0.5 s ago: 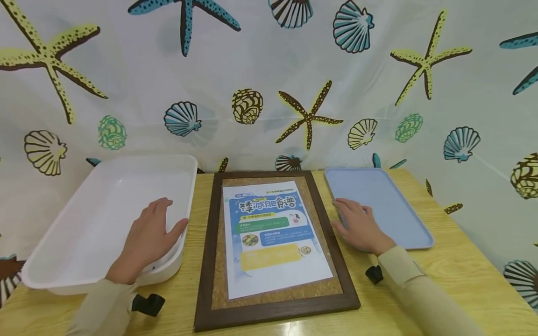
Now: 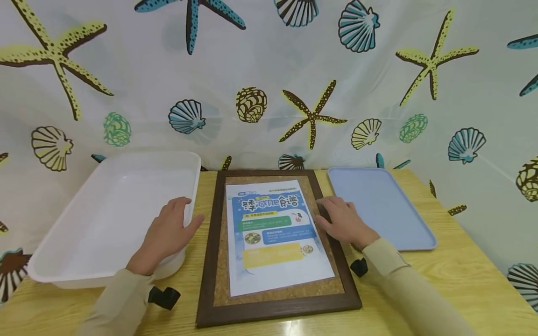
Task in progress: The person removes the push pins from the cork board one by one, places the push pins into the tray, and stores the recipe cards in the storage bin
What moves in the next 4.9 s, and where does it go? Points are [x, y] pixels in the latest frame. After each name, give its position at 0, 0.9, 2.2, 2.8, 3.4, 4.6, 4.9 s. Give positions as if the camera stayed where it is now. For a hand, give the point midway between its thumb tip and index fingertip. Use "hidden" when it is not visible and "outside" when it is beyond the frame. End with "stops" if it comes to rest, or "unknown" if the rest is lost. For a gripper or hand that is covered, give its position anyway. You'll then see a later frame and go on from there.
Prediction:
left hand: [189, 204] [209, 206] [223, 215] stops
right hand: [298, 205] [264, 203] [227, 201] [222, 198] stops

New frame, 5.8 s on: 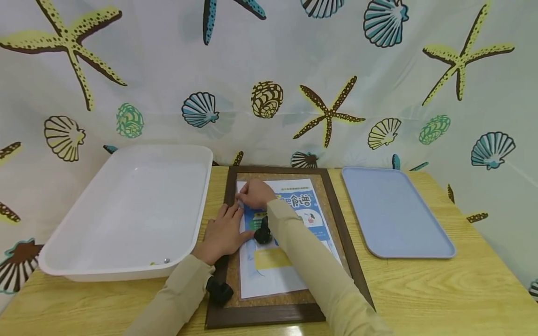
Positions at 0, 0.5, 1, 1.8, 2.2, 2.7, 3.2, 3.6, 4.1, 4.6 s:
small push pin: [239, 196] [238, 196] [239, 196] [240, 196] [244, 200] [264, 199] [291, 198] [314, 193] [342, 196] [366, 200]
right hand: [228, 195] [230, 195] [230, 194] [231, 195] [234, 196] [254, 195] [276, 196] [298, 191] [322, 193] [344, 198]

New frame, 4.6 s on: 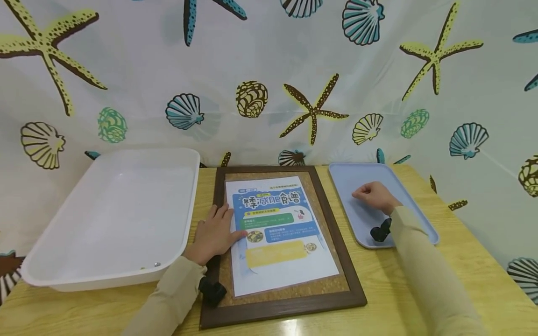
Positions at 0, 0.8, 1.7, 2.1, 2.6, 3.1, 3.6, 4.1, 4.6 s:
laminated recipe card: [274, 231] [274, 231] [274, 231] [274, 231] [274, 231] [276, 227] [275, 227] [278, 222] [281, 214]
left hand: [229, 216] [228, 215] [228, 215] [228, 216] [228, 215] [228, 215] [229, 215] [228, 214] [227, 200]
right hand: [332, 194] [332, 193] [305, 193] [294, 195] [293, 195] [293, 191] [288, 195] [290, 192] [297, 185]

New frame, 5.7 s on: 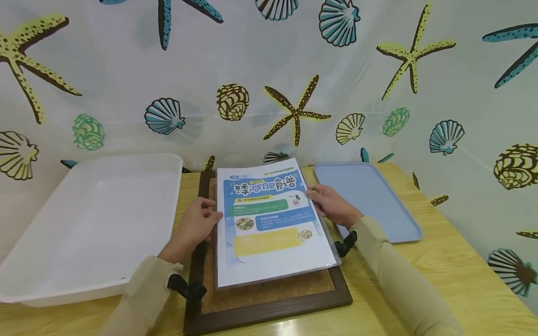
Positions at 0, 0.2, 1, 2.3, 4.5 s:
laminated recipe card: [268, 217] [268, 217] [232, 206] [154, 208] [112, 230]
left hand: [210, 204] [209, 202] [175, 193] [96, 196] unknown
right hand: [287, 188] [287, 188] [261, 183] [199, 181] [169, 182]

